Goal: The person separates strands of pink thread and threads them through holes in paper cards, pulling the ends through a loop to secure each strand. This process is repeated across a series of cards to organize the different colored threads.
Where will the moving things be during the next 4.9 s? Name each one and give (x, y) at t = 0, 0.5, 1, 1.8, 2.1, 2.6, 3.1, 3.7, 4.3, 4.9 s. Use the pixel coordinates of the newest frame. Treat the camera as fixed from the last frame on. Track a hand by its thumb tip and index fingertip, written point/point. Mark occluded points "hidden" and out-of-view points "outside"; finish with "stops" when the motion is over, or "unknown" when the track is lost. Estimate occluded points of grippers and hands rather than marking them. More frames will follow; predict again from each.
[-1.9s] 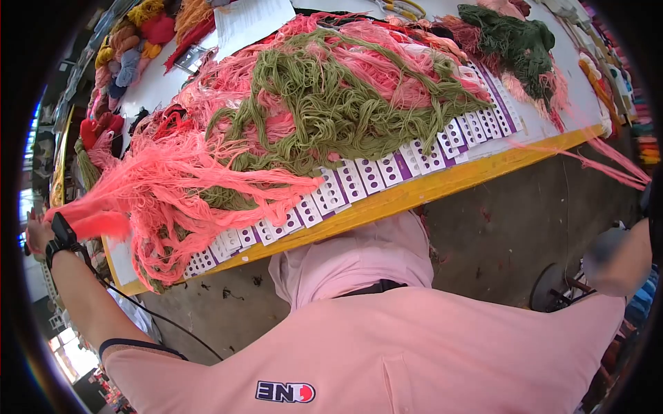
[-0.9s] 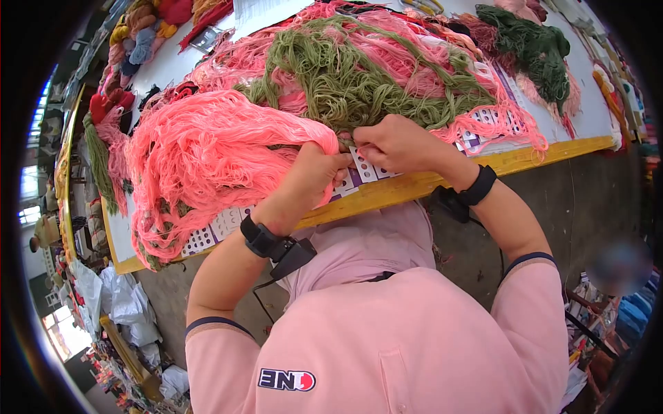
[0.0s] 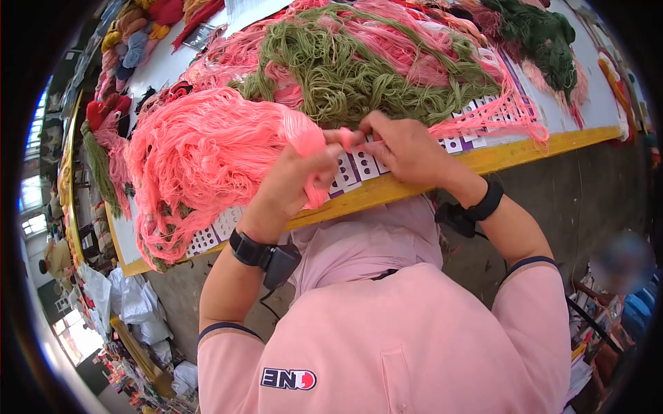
pink thread skein: (228, 132) (215, 133) (181, 133) (215, 121) (149, 139) (246, 100) stops
pink thread strand: (482, 124) (337, 141) (300, 156) (297, 141) (276, 134) hidden hidden hidden hidden hidden
left hand: (344, 158)/(353, 149) (267, 138)/(273, 124) (233, 137)/(232, 128) (234, 139)/(243, 131) (94, 117)/(98, 103) (310, 99)/(335, 90) (306, 122)/(323, 110) (306, 128)/(326, 112) (303, 124)/(324, 108) (299, 122)/(327, 108)
right hand: (370, 143)/(372, 133) (380, 138)/(383, 136) (363, 151)/(359, 141) (368, 152)/(365, 140) (369, 126)/(350, 104) (379, 120)/(376, 119) (347, 137)/(346, 145) (348, 138)/(347, 146) (343, 145)/(340, 147) (337, 145)/(332, 147)

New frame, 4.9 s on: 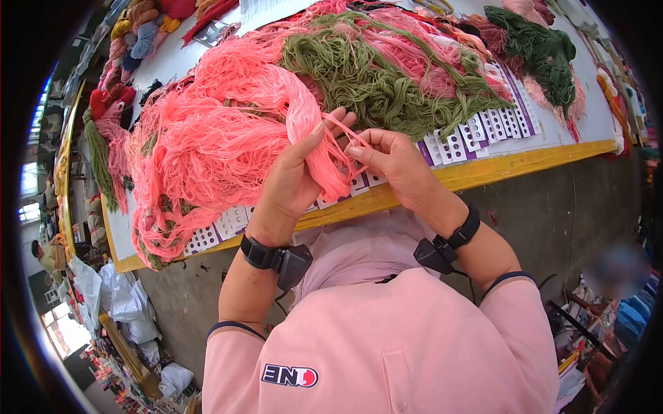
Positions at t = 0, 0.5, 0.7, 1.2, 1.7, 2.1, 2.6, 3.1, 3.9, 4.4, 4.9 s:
pink thread skein: (264, 97) (265, 97) (264, 96) (265, 96) (267, 96) (264, 94) (263, 94) (264, 94) (167, 146) (174, 153) (261, 107)
pink thread strand: hidden hidden hidden hidden hidden (351, 136) (352, 135) (353, 133) (381, 71) (554, 134) (511, 128)
left hand: (317, 123)/(342, 112) (327, 135)/(333, 117) (340, 144)/(333, 115) (316, 127)/(331, 115) (338, 147)/(332, 118) (338, 150)/(335, 116) (339, 153)/(334, 116) (340, 153)/(334, 118) (120, 151)/(120, 156) (141, 131)/(136, 104) (389, 157)/(387, 156)
right hand: (353, 148)/(346, 150) (352, 151)/(352, 154) (355, 151)/(356, 156) (348, 151)/(349, 153) (353, 156)/(355, 159) (357, 152)/(358, 158) (362, 148)/(365, 155) (367, 144)/(364, 153) (524, 84)/(517, 80) (572, 102)/(570, 89) (401, 146)/(404, 146)

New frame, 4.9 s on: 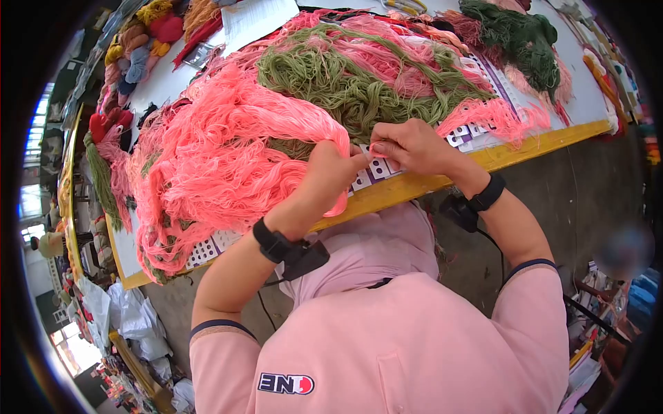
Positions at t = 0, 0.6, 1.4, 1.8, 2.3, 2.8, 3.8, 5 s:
pink thread skein: (243, 124) (245, 127) (244, 120) (249, 120) (249, 119) (250, 119) (260, 126) (245, 143)
pink thread strand: (487, 117) (482, 117) (479, 126) (476, 125) (478, 127) (479, 128) (479, 129) (360, 148)
left hand: (368, 160)/(366, 160) (357, 158)/(357, 163) (335, 159)/(330, 158) (346, 151)/(327, 152) (349, 158)/(344, 158) (340, 151)/(340, 150) (366, 181)/(375, 161) (349, 159)/(348, 159)

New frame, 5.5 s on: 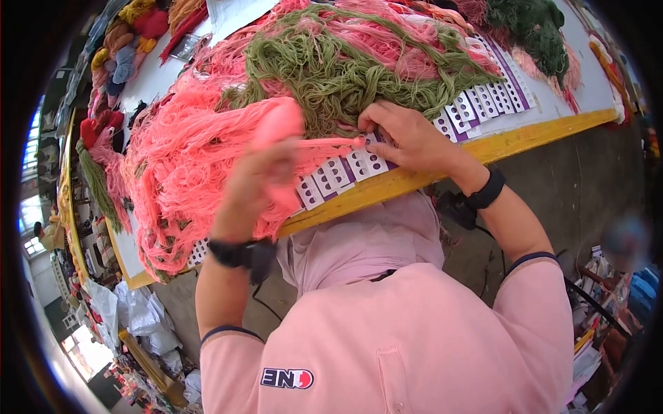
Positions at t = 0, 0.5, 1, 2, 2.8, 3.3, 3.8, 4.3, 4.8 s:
pink thread skein: (218, 140) (132, 141) (236, 116) (240, 111) (244, 118) (223, 117) (146, 168) (209, 123) (227, 124)
pink thread strand: (326, 145) (277, 130) (308, 136) (359, 148) (363, 142) (305, 144) (275, 144) (328, 147) (347, 145)
left hand: (286, 145)/(289, 150) (65, 93)/(75, 76) (353, 143)/(332, 150) (357, 149)/(340, 157) (355, 158)/(338, 157) (221, 152)/(225, 161) (75, 173)/(74, 180) (272, 104)/(292, 105) (330, 145)/(326, 139)
right hand: (372, 145)/(372, 129) (394, 88)/(379, 57) (378, 133)/(377, 128) (373, 146)/(373, 139) (375, 145)/(375, 131) (375, 152)/(373, 132) (378, 143)/(366, 124) (391, 82)/(377, 68) (371, 139)/(372, 134)

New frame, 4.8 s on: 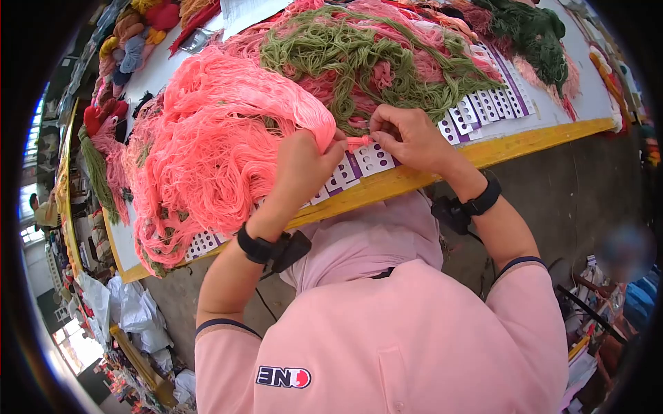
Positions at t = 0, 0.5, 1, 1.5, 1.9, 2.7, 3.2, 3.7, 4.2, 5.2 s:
pink thread skein: (238, 114) (249, 111) (250, 106) (248, 108) (249, 106) (253, 106) (246, 110) (212, 125) (98, 145) (283, 81)
pink thread strand: (355, 141) hidden hidden hidden (367, 140) (369, 136) (360, 141) (291, 139) (285, 145) hidden
left hand: (338, 140)/(334, 134) (359, 142)/(343, 147) (353, 139)/(343, 140) (361, 143)/(349, 148) (361, 143)/(351, 146) (360, 154)/(354, 143) (336, 138)/(335, 145) (170, 144)/(175, 154) unknown
right hand: (379, 136)/(380, 131) (386, 134)/(383, 128) (386, 138)/(382, 131) (378, 142)/(379, 135) (380, 140)/(380, 133) (378, 135)/(383, 129) (380, 150)/(377, 127) (380, 153)/(376, 127) (377, 151)/(375, 130) (340, 131)/(335, 133)

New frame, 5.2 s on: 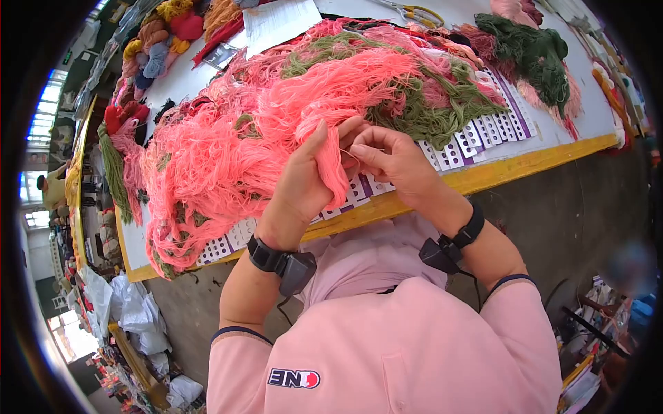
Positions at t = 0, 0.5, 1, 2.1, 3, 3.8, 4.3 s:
pink thread skein: (306, 103) (164, 78) (281, 97) (272, 111) stops
left hand: (323, 122)/(360, 122) (157, 3)/(173, 1) (331, 113)/(364, 110) (326, 129)/(351, 128) (349, 146)/(349, 128) (348, 147)/(348, 131) (326, 133)/(345, 131)
right hand: (354, 152)/(350, 154) (419, 145)/(410, 146) (404, 127)/(399, 125) (358, 148)/(356, 150) (369, 145)/(365, 155) (369, 143)/(364, 153) (355, 157)/(357, 160)

